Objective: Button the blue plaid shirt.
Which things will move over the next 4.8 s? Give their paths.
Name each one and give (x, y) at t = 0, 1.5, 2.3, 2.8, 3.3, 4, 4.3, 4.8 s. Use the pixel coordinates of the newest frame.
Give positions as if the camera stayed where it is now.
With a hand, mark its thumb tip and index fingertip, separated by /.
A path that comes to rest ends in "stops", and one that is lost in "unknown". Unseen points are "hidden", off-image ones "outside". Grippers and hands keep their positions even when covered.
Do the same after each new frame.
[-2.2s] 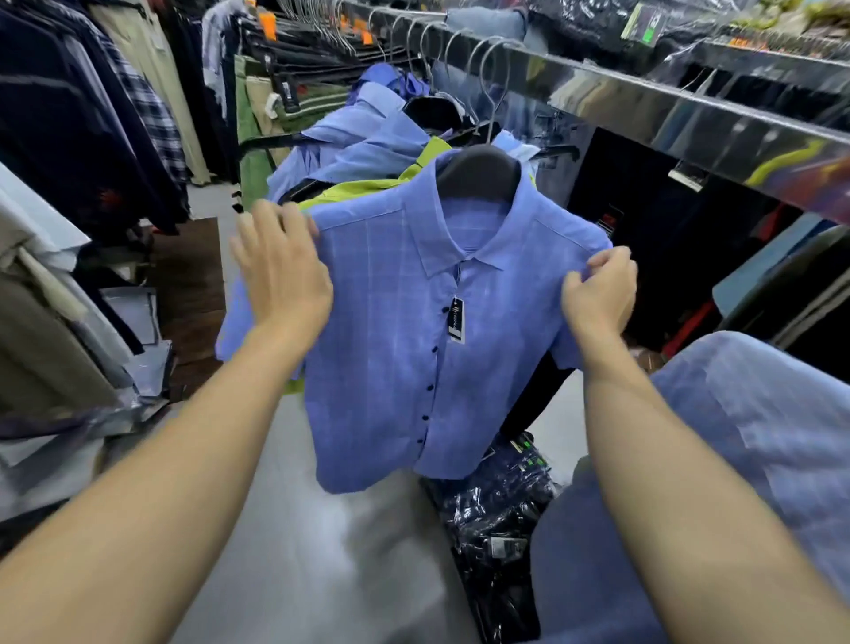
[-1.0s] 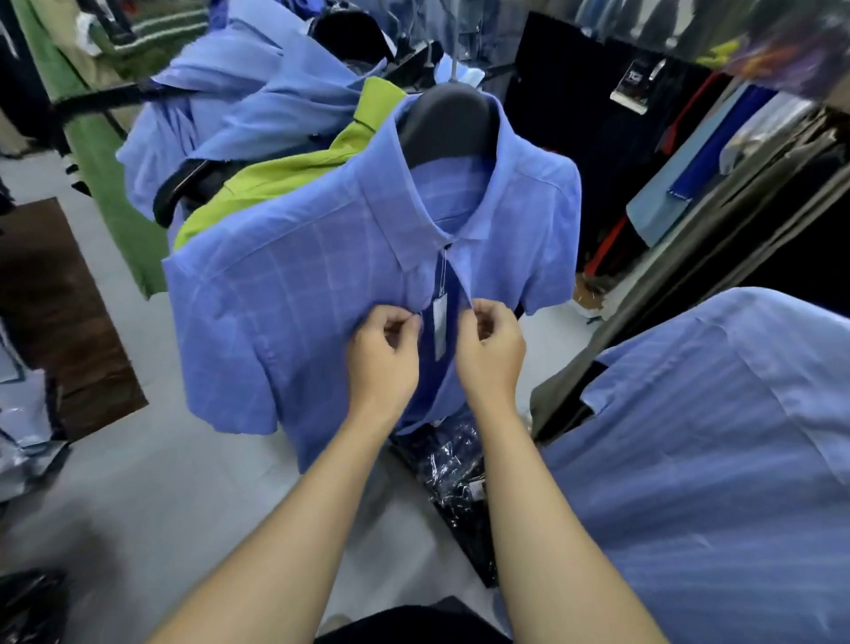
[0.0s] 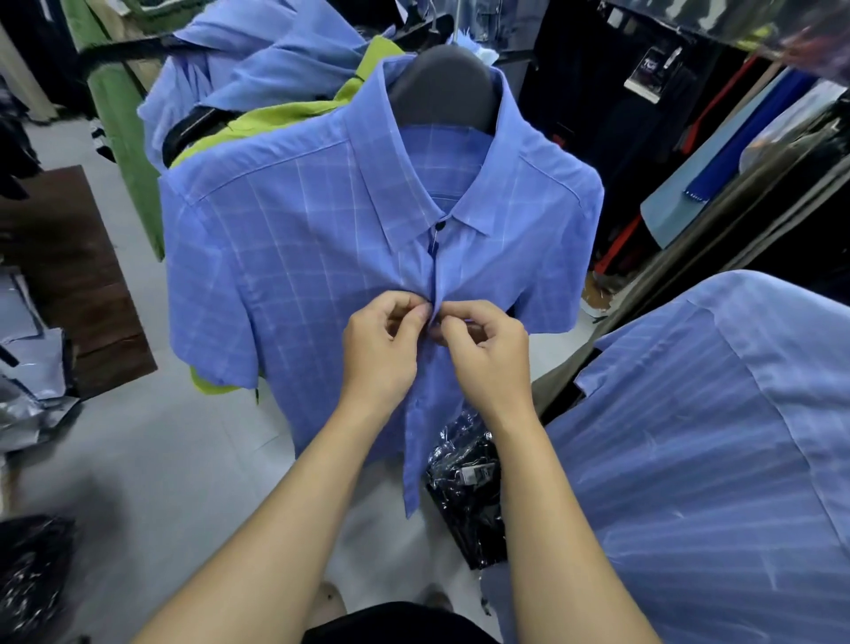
blue plaid shirt on hanger: (392, 266) (386, 267) (388, 269) (383, 269) (381, 270) (379, 271) (380, 269) (377, 277)
left hand: (420, 308)/(432, 310) (403, 313)/(415, 311) (421, 358)/(423, 353) (408, 362)/(416, 356) (416, 353)/(418, 356) (416, 357)/(411, 356) (404, 366)/(411, 365) (404, 412)/(400, 408)
right hand: (445, 321)/(431, 314) (431, 336)/(434, 322) (434, 363)/(433, 357) (431, 369)/(425, 350) (423, 365)/(428, 345) (425, 370)/(431, 355) (422, 391)/(419, 375) (418, 409)/(419, 406)

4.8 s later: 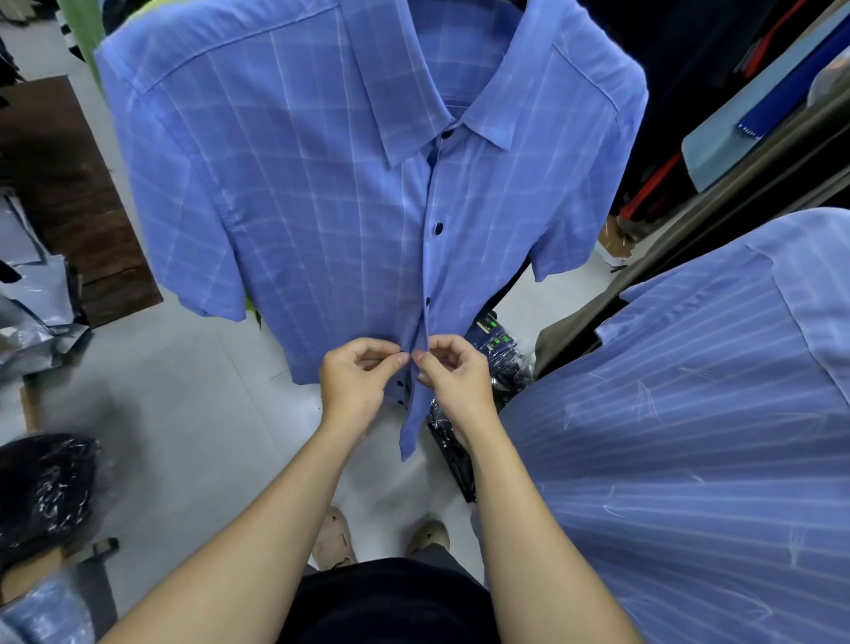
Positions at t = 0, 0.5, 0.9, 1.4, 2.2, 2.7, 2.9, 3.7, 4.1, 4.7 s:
blue plaid shirt on hanger: (379, 206) (377, 207) (379, 206) (378, 204) (378, 205) (376, 211) (377, 215) (384, 233) (380, 232) (378, 228)
left hand: (405, 357)/(400, 353) (399, 354)/(405, 348) (401, 349)/(409, 346) (408, 344)/(406, 348) (400, 347)/(402, 344) (410, 353)/(403, 349) (389, 361)/(396, 357) (388, 397)/(386, 393) (395, 402)/(399, 398) (398, 394)/(392, 403)
right hand: (420, 355)/(421, 351) (416, 359)/(413, 349) (416, 358)/(413, 349) (410, 355)/(414, 350) (413, 353)/(420, 335) (408, 371)/(411, 349) (414, 375)/(411, 361) (419, 413)/(422, 401) (408, 411)/(404, 397) (398, 408)/(408, 393)

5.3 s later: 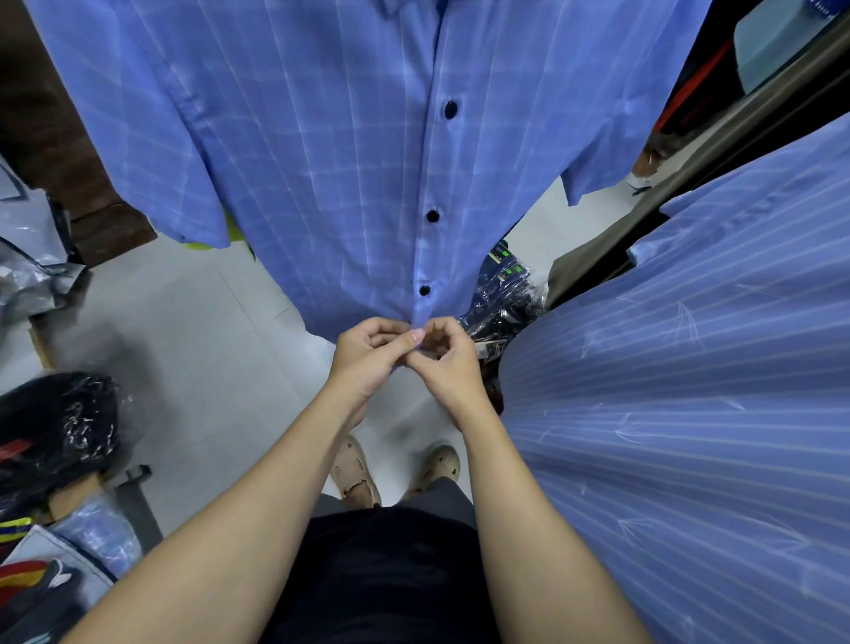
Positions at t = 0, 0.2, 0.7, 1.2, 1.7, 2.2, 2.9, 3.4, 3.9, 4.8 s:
blue plaid shirt on hanger: (382, 146) (383, 158) (388, 188) (386, 184) (388, 173) (386, 172) (386, 171) (383, 172) (382, 175) (381, 209)
left hand: (419, 335)/(410, 336) (389, 351)/(394, 342) (408, 391)/(412, 379) (410, 391)/(401, 381) (408, 380)/(405, 368) (407, 362)/(412, 362) (404, 359)/(403, 363) (408, 361)/(399, 364) (404, 369)/(402, 362) (367, 396)/(372, 391)
right hand: (405, 352)/(418, 335) (416, 360)/(417, 337) (418, 389)/(417, 379) (421, 386)/(423, 378) (418, 379)/(421, 373) (413, 376)/(414, 367) (409, 375)/(421, 363) (408, 372)/(414, 358) (412, 369)/(416, 360) (417, 402)/(424, 398)

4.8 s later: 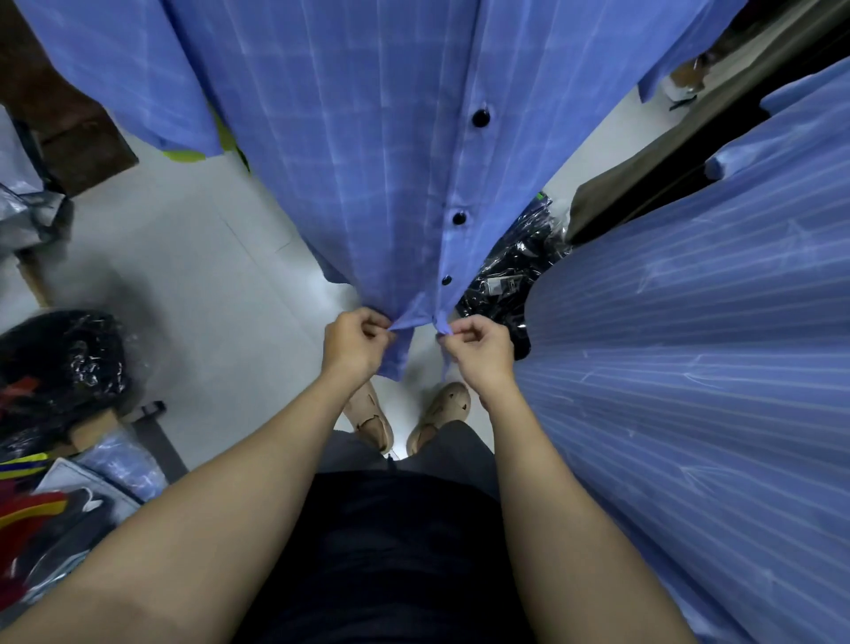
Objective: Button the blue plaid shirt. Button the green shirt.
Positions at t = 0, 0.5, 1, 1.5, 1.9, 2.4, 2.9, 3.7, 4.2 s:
blue plaid shirt on hanger: (398, 106) outside outside outside outside outside outside hidden hidden
left hand: (384, 334)/(388, 329) (427, 105)/(437, 89) outside unknown
right hand: (438, 341)/(447, 336) (516, 94)/(507, 84) outside unknown

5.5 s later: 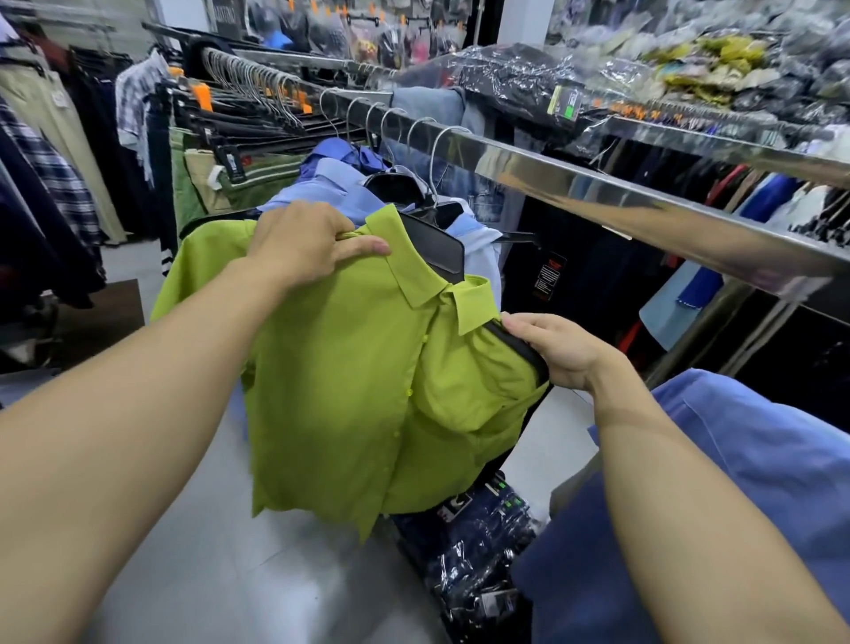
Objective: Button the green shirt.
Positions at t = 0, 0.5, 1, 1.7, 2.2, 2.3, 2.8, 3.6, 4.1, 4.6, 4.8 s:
lime green shirt on hanger: (365, 365) (374, 383) (393, 383) (400, 381) (398, 379) (399, 384) (396, 373) (400, 357) (404, 350) (398, 365) (401, 364)
left hand: (389, 244)/(337, 258) (394, 245)/(342, 255) (394, 246)/(359, 267) (329, 303)/(296, 288) (252, 334)/(231, 312) (254, 332)/(233, 312) (298, 351)/(304, 338) (419, 328)/(413, 333) (436, 350)/(436, 348) (424, 366)/(432, 366) (418, 363)/(426, 363)
right hand: (501, 321)/(484, 336) (493, 317)/(515, 344) (494, 278)/(505, 261) (539, 328)/(534, 281) (570, 325)/(569, 323) (575, 323)/(569, 321) (443, 352)/(462, 350) (436, 342)/(433, 345) (446, 362)/(443, 357) (437, 373)/(434, 369) (434, 376)/(427, 371)

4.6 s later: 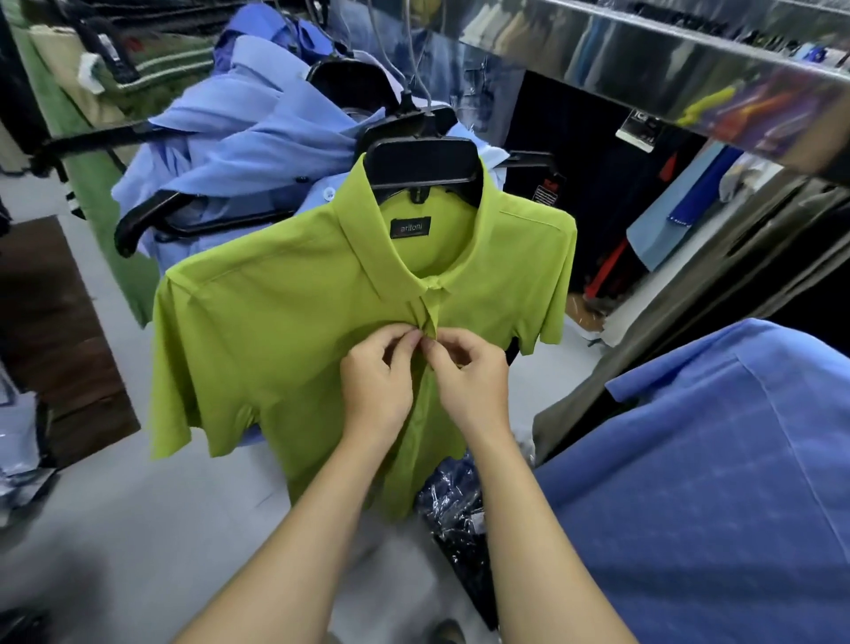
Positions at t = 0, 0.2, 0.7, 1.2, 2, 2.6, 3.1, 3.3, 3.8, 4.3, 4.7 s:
left hand: (411, 333)/(421, 333) (404, 331)/(413, 329) (419, 332)/(424, 342) (413, 337)/(419, 341) (403, 389)/(406, 378) (415, 388)/(414, 381) (403, 394)/(412, 385) (416, 390)/(409, 385) (400, 389)/(398, 387) (392, 415)/(401, 407) (402, 441)/(399, 429)
right hand: (428, 341)/(424, 335) (425, 347)/(415, 339) (423, 345)/(421, 347) (424, 346)/(422, 350) (418, 398)/(415, 380) (430, 399)/(431, 396) (419, 397)/(414, 390) (413, 396)/(409, 393) (415, 397)/(412, 395) (414, 424)/(408, 408) (409, 445)/(406, 437)

